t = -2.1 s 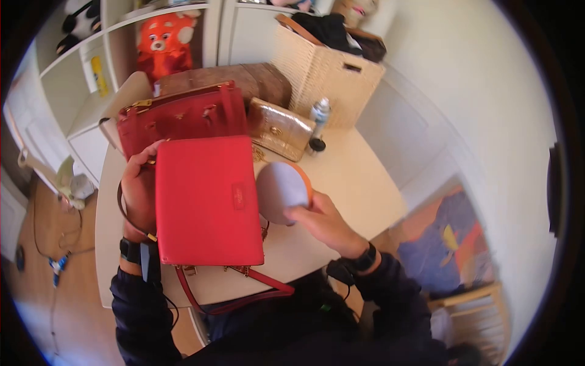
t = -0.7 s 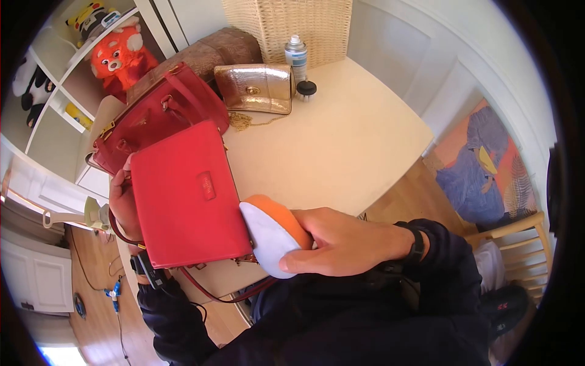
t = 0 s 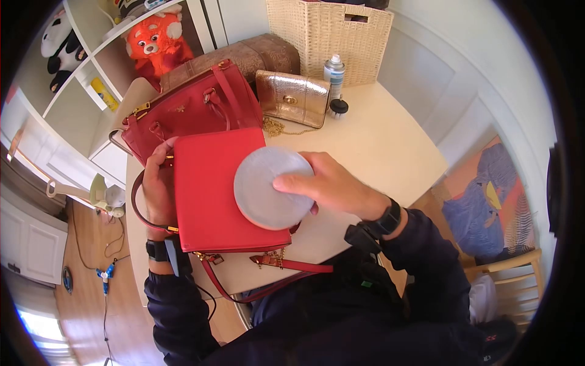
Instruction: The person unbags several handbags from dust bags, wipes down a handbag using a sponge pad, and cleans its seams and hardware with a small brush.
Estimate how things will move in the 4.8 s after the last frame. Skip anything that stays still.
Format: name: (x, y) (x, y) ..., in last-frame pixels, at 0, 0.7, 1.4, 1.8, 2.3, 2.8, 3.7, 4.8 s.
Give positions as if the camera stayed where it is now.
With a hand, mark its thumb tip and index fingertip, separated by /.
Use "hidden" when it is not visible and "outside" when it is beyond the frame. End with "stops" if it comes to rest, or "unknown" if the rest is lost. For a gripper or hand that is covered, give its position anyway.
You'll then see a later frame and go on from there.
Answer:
small red top-handle handbag: (224, 192) (227, 193) (231, 191) (238, 195) (238, 190) (236, 193) (229, 191) (225, 194)
round gray and orange sponge pad: (273, 188) (255, 165) (263, 146) (224, 129) (291, 131) (289, 140) (291, 201) (265, 191)
left hand: (159, 149)/(179, 139) (161, 147)/(181, 138) (160, 147)/(183, 140) (160, 144)/(187, 138) (161, 145)/(188, 142) (173, 152)/(186, 142) stops
right hand: (277, 182)/(272, 175) (258, 161)/(259, 153) (263, 143)/(263, 137) (227, 117)/(236, 125) (294, 127)/(294, 129) (294, 132)/(290, 144) (290, 196)/(293, 187) (263, 192)/(270, 178)

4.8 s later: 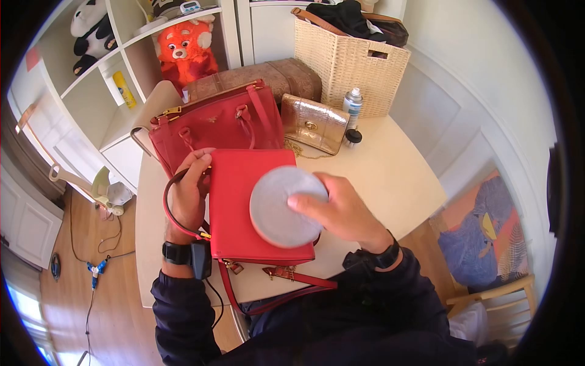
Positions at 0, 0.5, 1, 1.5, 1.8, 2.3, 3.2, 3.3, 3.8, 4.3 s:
small red top-handle handbag: (247, 206) (245, 206) (241, 203) (259, 232) (257, 212) (269, 211) (275, 223) (276, 222) (260, 205) (262, 198)
round gray and orange sponge pad: (289, 207) (286, 210) (280, 216) (250, 190) (253, 156) (242, 212) (379, 181) (378, 184) (386, 186) (345, 143)
left hand: (203, 156)/(216, 151) (202, 155)/(214, 151) (202, 156)/(215, 152) (198, 154)/(215, 151) (194, 152)/(216, 151) (203, 158)/(215, 154) (232, 195)/(229, 172) (232, 192)/(231, 171) (213, 187)/(206, 173) (224, 197)/(214, 186)
right hand: (290, 207)/(293, 196) (289, 204)/(293, 194) (285, 211)/(285, 195) (257, 179)/(262, 166) (255, 150)/(264, 146) (243, 196)/(250, 184) (391, 170)/(379, 166) (392, 172)/(378, 167) (398, 177)/(381, 167) (365, 136)/(351, 144)

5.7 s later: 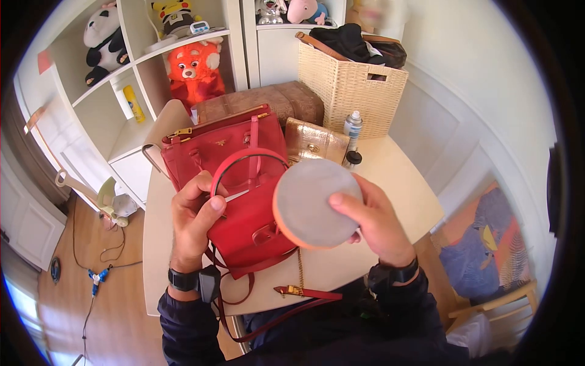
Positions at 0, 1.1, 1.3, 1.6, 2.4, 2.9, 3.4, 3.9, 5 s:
small red top-handle handbag: (251, 224) (236, 241) (234, 242) (247, 244) (246, 243) (242, 223) (265, 203) (266, 209) (268, 210)
round gray and orange sponge pad: (317, 203) (267, 217) (266, 219) (270, 198) (269, 198) (282, 219) (254, 246) (282, 260) (382, 194)
left hand: (222, 199)/(223, 198) (230, 206)/(237, 186) (233, 207)/(240, 185) (239, 214)/(245, 187) (236, 202)/(243, 184) (230, 190)/(241, 190) (226, 187)/(235, 199) (223, 185)/(231, 202) (225, 183)/(224, 191)
right hand: (334, 196)/(324, 185) (278, 264)/(286, 188) (270, 270)/(271, 211) (266, 230)/(275, 194) (270, 229)/(274, 195) (288, 260)/(286, 221) (271, 275)/(248, 245) (302, 286)/(281, 261) (381, 208)/(384, 193)

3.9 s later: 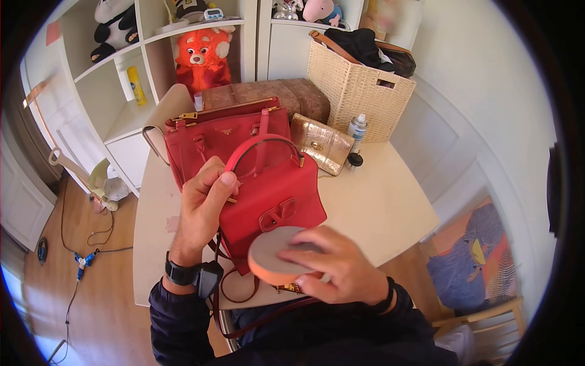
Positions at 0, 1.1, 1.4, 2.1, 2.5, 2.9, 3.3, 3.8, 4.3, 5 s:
small red top-handle handbag: (272, 201) (273, 203) (275, 201) (267, 199) (273, 181) (253, 184) (252, 183) (270, 187) (273, 184) (280, 181)
round gray and orange sponge pad: (285, 255) (381, 198) (387, 192) (397, 194) stops
small round black brush: (355, 160) (355, 160) (355, 160) (355, 160) (356, 160) (350, 161) (366, 158) (385, 161) (363, 180) (362, 182)
left hand: (231, 173)/(236, 192) (232, 171)/(229, 179) (228, 170)/(228, 180) (198, 161)/(208, 172) (207, 166)/(214, 167) (189, 165)/(175, 146) (193, 153)/(175, 136) (222, 147)/(209, 128) (214, 156)/(201, 139) (220, 158)/(210, 140)
right hand: (303, 282)/(284, 256) (379, 212)/(383, 197) (383, 208)/(389, 191) (356, 167)/(369, 153) (352, 164)/(362, 154) (349, 169)/(350, 163) (362, 160)/(366, 157) (388, 159)/(386, 161) (360, 172)/(363, 167) (338, 156)/(340, 150)

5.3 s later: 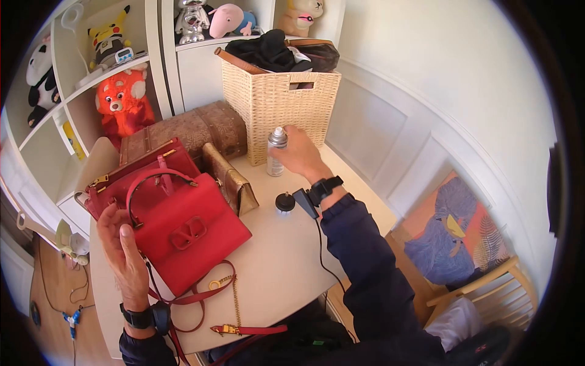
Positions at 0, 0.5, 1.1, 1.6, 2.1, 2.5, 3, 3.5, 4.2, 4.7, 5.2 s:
small round black brush: (284, 203) (284, 203) (284, 203) (285, 203) (270, 176) (263, 161) (297, 153) (314, 143) (330, 143) (329, 155) (327, 168)
spray can: (276, 151) (244, 154) stops
left hand: (120, 225)/(115, 206) (121, 225)/(116, 206) (121, 225)/(116, 207) (121, 225)/(115, 206) (125, 224)/(116, 206) (124, 226)/(116, 209) (120, 231)/(112, 213) (120, 235)/(109, 218) (124, 230)/(114, 214) stops
right hand: (273, 145)/(287, 131) (237, 158)/(247, 144) (239, 166)/(248, 152) (281, 210)/(287, 195) (272, 172)/(274, 171) (266, 157)/(268, 158) (302, 149)/(303, 149) (324, 141)/(323, 140) (336, 140)/(337, 141) (350, 151)/(354, 150) (334, 166)/(337, 165)

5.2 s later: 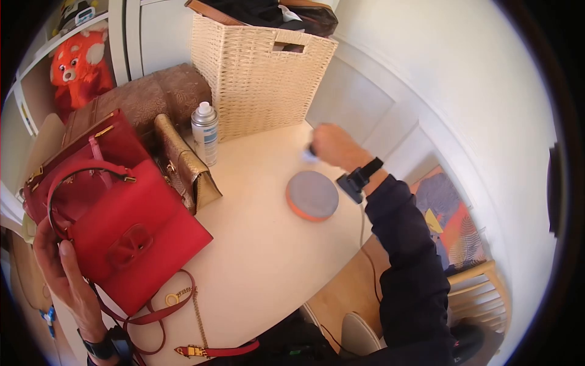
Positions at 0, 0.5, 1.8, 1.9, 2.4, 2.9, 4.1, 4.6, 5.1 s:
round gray and orange sponge pad: (312, 196) (312, 196) (312, 196) (312, 196) (312, 196) (312, 196) (286, 229) (286, 234) (303, 235)
small round black brush: (311, 151) (339, 157) (301, 247) (270, 278) (234, 299) (236, 288) (227, 297) stops
right hand: (317, 148)/(320, 148) (344, 150)/(346, 150) (320, 249)/(318, 243) (291, 281)/(286, 273) (253, 305)/(251, 300) (246, 291)/(244, 288) (291, 263)/(287, 223) (294, 258)/(288, 243) (306, 257)/(303, 249)

